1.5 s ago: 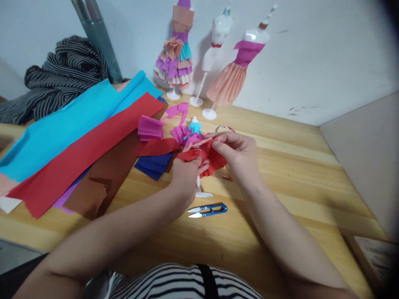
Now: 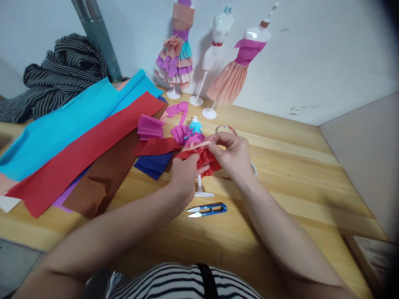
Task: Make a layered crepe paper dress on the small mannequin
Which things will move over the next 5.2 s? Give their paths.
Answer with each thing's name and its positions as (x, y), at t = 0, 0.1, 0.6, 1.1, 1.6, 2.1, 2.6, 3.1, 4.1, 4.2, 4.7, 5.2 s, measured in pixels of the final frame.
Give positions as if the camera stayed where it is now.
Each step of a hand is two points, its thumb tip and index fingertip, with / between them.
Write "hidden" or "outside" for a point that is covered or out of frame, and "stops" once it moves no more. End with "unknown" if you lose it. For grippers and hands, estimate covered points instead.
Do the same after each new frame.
left hand: (203, 153)/(199, 148) (203, 151)/(200, 146) (205, 150)/(201, 143) (202, 150)/(199, 144) (205, 147)/(199, 140) (204, 149)/(200, 144) (200, 148)/(198, 140) (202, 149)/(200, 141) (193, 146)/(194, 145) (192, 145)/(193, 145) (192, 146)/(197, 143) (197, 161)/(195, 152)
right hand: (208, 143)/(204, 144) (207, 144)/(203, 145) (210, 143)/(206, 145) (212, 142)/(207, 143) (212, 145)/(208, 146) (206, 146)/(202, 148) (207, 147)/(202, 143) (207, 149)/(203, 149) (208, 150)/(193, 150) (208, 150)/(193, 150) (213, 151)/(202, 142) (206, 153)/(201, 156)

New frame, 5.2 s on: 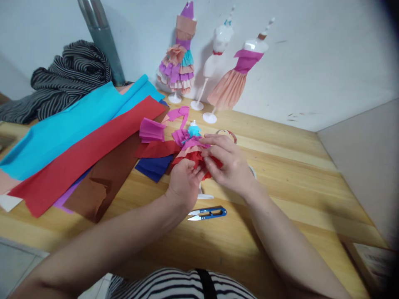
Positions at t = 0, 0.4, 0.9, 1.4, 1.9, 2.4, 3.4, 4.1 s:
left hand: (197, 164)/(196, 155) (196, 158)/(196, 151) (200, 149)/(201, 144) (192, 142)/(198, 143) (184, 150)/(198, 153) (187, 147)/(197, 147) (190, 147)/(197, 145) (163, 153)/(176, 161)
right hand: (206, 156)/(202, 160) (210, 149)/(208, 149) (207, 150)/(206, 150) (208, 153)/(204, 152) (208, 152)/(200, 149) (204, 157)/(191, 157) (199, 160)/(190, 154) (206, 187)/(203, 195)

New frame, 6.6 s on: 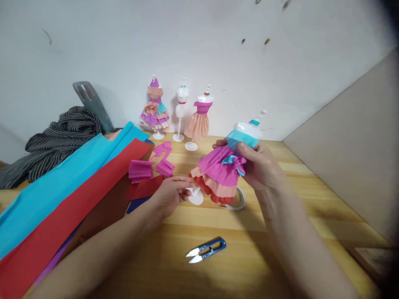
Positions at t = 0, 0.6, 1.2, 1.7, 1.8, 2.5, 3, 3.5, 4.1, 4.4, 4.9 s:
small mannequin in teal, magenta, peach and red paper dress: (228, 161) (223, 164) (220, 166) (219, 167) (219, 167) (216, 168) (222, 169) (216, 170) stops
left hand: (194, 183)/(191, 182) (200, 182)/(194, 187) (200, 188)/(197, 190) (199, 192)/(199, 196) (202, 194)/(201, 197) (204, 198)/(200, 197) (205, 199)/(204, 198) (205, 201)/(203, 194) (205, 201)/(202, 201) (206, 200)/(205, 199) (206, 199)/(205, 199)
right hand: (236, 144)/(227, 142) (227, 152)/(220, 148) (224, 158)/(220, 149) (227, 159)/(217, 139) (231, 157)/(222, 139) (207, 204)/(203, 198) (211, 202)/(206, 202) (207, 201)/(206, 205) (208, 200)/(207, 204) (208, 197)/(210, 202) (210, 196)/(212, 199)

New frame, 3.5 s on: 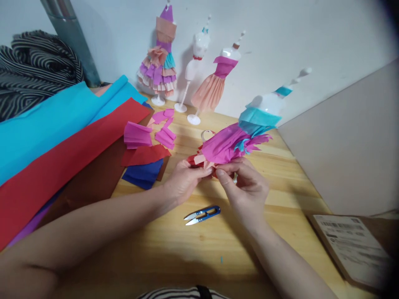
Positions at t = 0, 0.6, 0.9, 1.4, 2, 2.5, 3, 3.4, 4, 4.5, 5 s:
left hand: (221, 168)/(216, 162) (219, 169)/(211, 170) (218, 168)/(215, 168) (220, 167)/(214, 168) (220, 165)/(214, 167) (219, 164)/(211, 166) (221, 169)/(217, 169) (222, 171)/(209, 171) (221, 169)/(210, 171) (222, 170)/(207, 171) (216, 169)/(208, 168)

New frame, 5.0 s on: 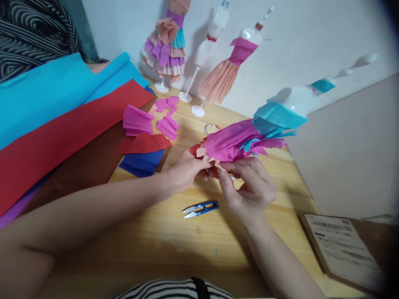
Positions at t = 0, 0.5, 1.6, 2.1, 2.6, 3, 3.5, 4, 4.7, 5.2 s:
left hand: (222, 163)/(212, 162) (223, 165)/(216, 159) (231, 166)/(218, 165) (228, 164)/(210, 164) (229, 173)/(223, 166) (231, 169)/(227, 154) (220, 164)/(219, 154) (217, 164)/(215, 162) (219, 163)/(206, 162) (220, 162)/(213, 158)
right hand: (220, 169)/(219, 167) (217, 171)/(219, 165) (229, 168)/(228, 172) (234, 165)/(232, 172) (226, 170)/(222, 169) (219, 175)/(219, 175) (218, 169)/(220, 168) (218, 170)/(225, 166) (222, 173)/(226, 173) (272, 156)/(279, 141)

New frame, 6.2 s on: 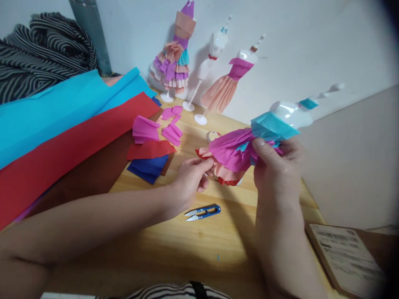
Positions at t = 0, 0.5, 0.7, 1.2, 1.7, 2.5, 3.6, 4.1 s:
left hand: (216, 158)/(213, 168) (215, 158)/(211, 165) (214, 158)/(209, 163) (207, 152)/(204, 164) (199, 142)/(209, 151) (202, 142)/(207, 150) (215, 165)/(214, 163) (216, 176)/(217, 164)

